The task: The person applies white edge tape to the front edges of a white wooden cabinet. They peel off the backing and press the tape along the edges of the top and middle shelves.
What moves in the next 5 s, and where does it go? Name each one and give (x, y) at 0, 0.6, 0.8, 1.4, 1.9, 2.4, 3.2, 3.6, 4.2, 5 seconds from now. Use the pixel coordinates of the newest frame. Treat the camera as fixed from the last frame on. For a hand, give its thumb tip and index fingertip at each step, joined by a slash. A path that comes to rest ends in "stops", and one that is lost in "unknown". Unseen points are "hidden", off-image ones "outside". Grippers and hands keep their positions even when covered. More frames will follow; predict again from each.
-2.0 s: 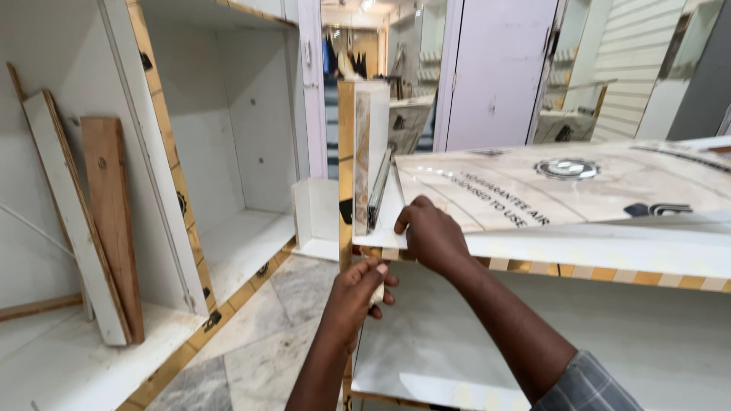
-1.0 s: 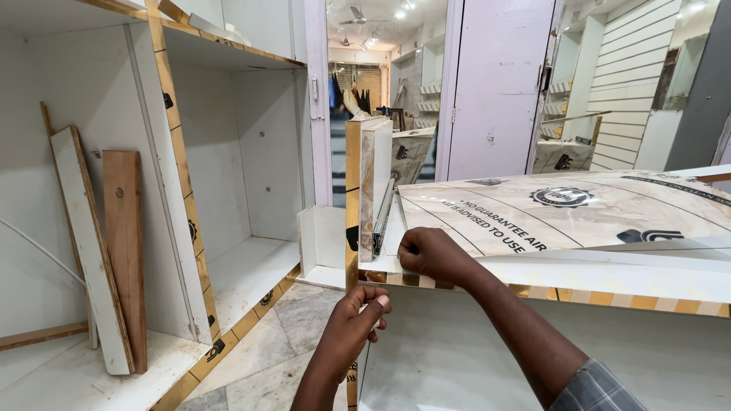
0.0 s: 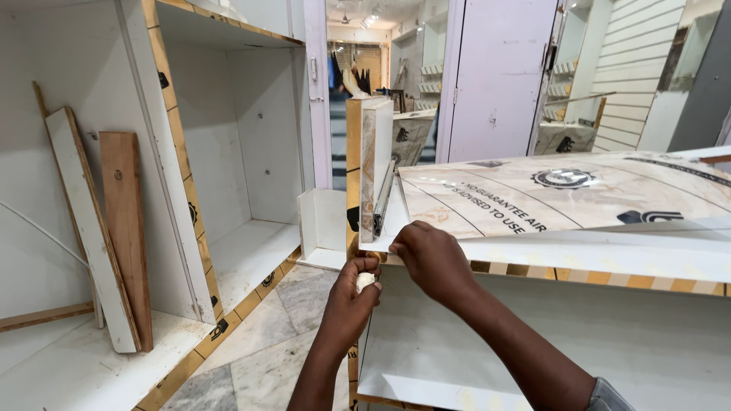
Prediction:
crumpled ball of white tape: (364, 281) (364, 278) (367, 280) (375, 294) (376, 288) (386, 287) (399, 285) (408, 297) (417, 299) (372, 307)
white masking tape strip: (393, 257) (393, 260) (394, 263) (387, 308) (381, 342) (402, 283) (418, 285) (428, 293) hidden hidden
left hand: (377, 287)/(375, 266) (373, 286)/(376, 261) (375, 288)/(377, 253) (378, 282)/(385, 281) (368, 269)/(388, 270) (401, 298)/(397, 264) (385, 269)/(407, 266) (389, 282)/(400, 271) (425, 297)/(420, 280) (377, 276)/(372, 264)
right hand: (394, 247)/(404, 250) (402, 265)/(409, 266) (403, 269)/(410, 270) (393, 291)/(389, 276) (389, 336)/(395, 335) (433, 273)/(424, 282) (417, 285)/(419, 286) (428, 298)/(427, 291) (442, 296)/(429, 286) (460, 250)/(445, 247)

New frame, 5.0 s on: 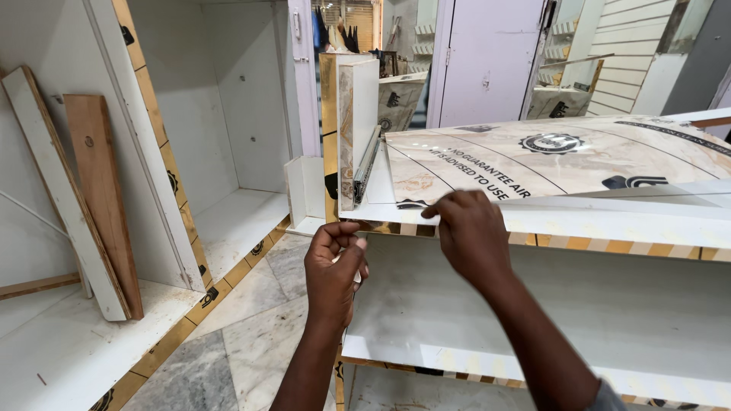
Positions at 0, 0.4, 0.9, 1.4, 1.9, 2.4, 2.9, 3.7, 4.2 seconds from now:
crumpled ball of white tape: (356, 274) (378, 275) (381, 256) (388, 262) (391, 243) (393, 245) (386, 247) (383, 242) (372, 244)
white masking tape strip: hidden hidden hidden hidden (411, 227) (411, 227) (409, 222) (407, 235) (409, 247)
left hand: (361, 243)/(356, 231) (392, 244)/(393, 227) (397, 256)/(389, 233) (378, 242)/(390, 233) (398, 252)/(391, 222) (405, 252)/(399, 229) (398, 248)/(397, 235) (386, 240)/(393, 232) (375, 243)/(383, 231)
right hand: (444, 217)/(430, 214) (428, 204)/(417, 204) (423, 206)/(421, 209) (427, 209)/(419, 203) (418, 208)/(422, 204) (415, 194)/(419, 198) (405, 208)/(412, 209) (406, 253)/(411, 246) (408, 272)/(409, 265)

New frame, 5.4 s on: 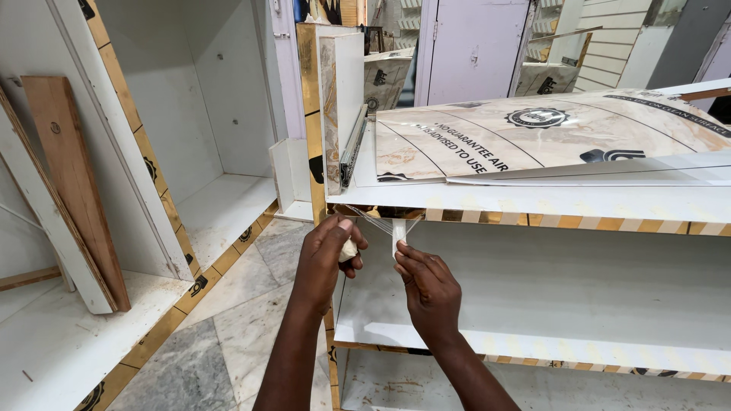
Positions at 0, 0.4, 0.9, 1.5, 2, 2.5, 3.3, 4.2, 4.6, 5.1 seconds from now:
crumpled ball of white tape: (347, 249) (363, 246) (389, 254) (413, 268) (421, 263) (423, 268) (401, 236) stops
white masking tape strip: (399, 234) (381, 299) (404, 282) (429, 269) (430, 248) hidden hidden hidden hidden hidden
left hand: (344, 222)/(356, 240) (363, 237)/(377, 234) (385, 250)/(403, 236) (428, 275)/(427, 238) (421, 281)/(432, 250) (424, 286)/(427, 249) (411, 254)/(404, 217) stops
right hand: (398, 268)/(397, 257) (393, 320)/(391, 307) (426, 270)/(442, 259) (435, 251)/(448, 244) (439, 249)/(426, 244) (428, 240)/(417, 236) (432, 206)/(421, 198) (426, 201)/(412, 197) stops

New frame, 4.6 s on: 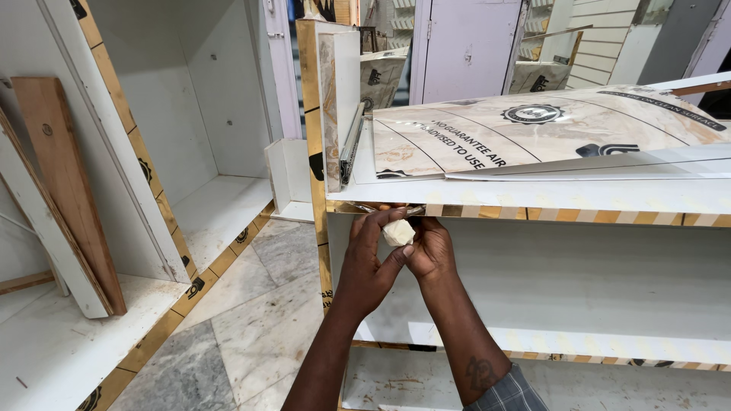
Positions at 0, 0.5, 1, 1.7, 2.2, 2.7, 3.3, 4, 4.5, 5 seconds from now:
crumpled ball of white tape: (397, 233) (398, 232) (401, 234) (404, 235) (400, 233) (398, 232) (404, 235) (407, 240) (413, 241) (415, 242)
white masking tape strip: (434, 210) (434, 210) (434, 210) (434, 210) (432, 222) (431, 223) (431, 213) (442, 174) (464, 167) (444, 228)
left hand: (412, 249)/(401, 214) (411, 248)/(400, 214) (413, 251)/(403, 214) (417, 251)/(405, 216) (415, 247)/(403, 214) (413, 244)/(401, 213) (419, 248)/(406, 219) (416, 256)/(412, 222) (424, 259)/(407, 208) (427, 256)/(420, 209)
right hand: (424, 195)/(406, 190) (424, 197)/(407, 192) (423, 196)/(406, 190) (432, 192)/(413, 189) (436, 237)/(432, 242) (440, 242)/(466, 217) (436, 223)/(437, 220) (452, 159)/(458, 152) (473, 166)/(471, 165) (446, 231)/(441, 228)

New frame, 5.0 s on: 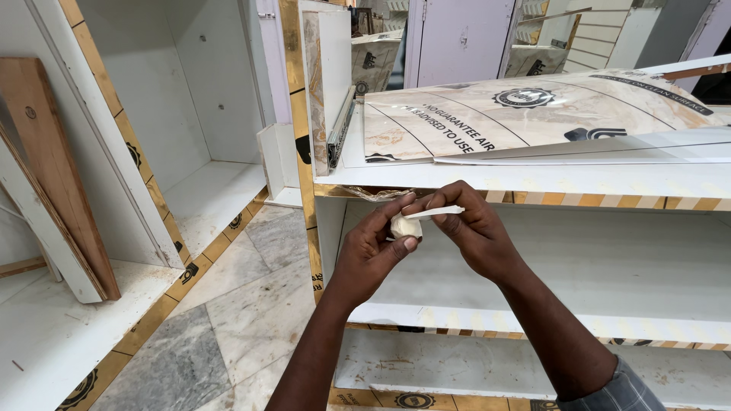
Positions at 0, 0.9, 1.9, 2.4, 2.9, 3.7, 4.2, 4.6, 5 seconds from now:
crumpled ball of white tape: (405, 226) (399, 229) (416, 238) (415, 245) (418, 244) (425, 243) (427, 243) (429, 243) (432, 241)
left hand: (417, 240)/(411, 193) (404, 226)/(399, 221) (434, 245)/(421, 217) (433, 251)/(426, 222) (436, 252)/(421, 204) (443, 249)/(436, 229) (443, 251)/(437, 230) (443, 251)/(437, 229) (448, 251)/(431, 194)
right hand: (436, 215)/(432, 212) (416, 258)/(409, 225) (473, 205)/(462, 192) (454, 189)/(443, 186) (454, 192)/(441, 186) (465, 192)/(443, 189) (457, 198)/(438, 187) (446, 183)/(430, 178) (446, 187)/(431, 182)

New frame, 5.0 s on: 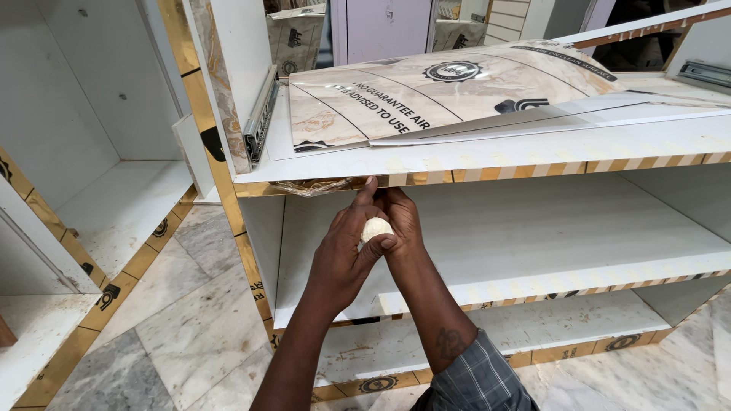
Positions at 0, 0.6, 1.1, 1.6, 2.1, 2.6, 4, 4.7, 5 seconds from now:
crumpled ball of white tape: (377, 229) (378, 231) (369, 229) (364, 228) (366, 228) (372, 227) (385, 242) (393, 238) (400, 236)
white masking tape strip: (397, 179) (398, 180) (401, 195) (399, 186) (399, 181) (408, 146) (376, 226) hidden hidden
left hand: (394, 239)/(370, 180) (396, 239)/(372, 179) (371, 224)/(383, 218) (370, 223)/(377, 224) (371, 222)/(378, 219) (391, 235)/(387, 214) (408, 257)/(368, 182) (382, 228)/(390, 234) (380, 226)/(379, 218)
right hand: (386, 170)/(370, 166) (398, 166)/(381, 166) (417, 220)/(407, 222) (401, 217)/(427, 187) (401, 191)/(407, 189) (422, 129)/(430, 128) (407, 233)/(398, 228) (384, 261)/(387, 215) (405, 243)/(395, 215)

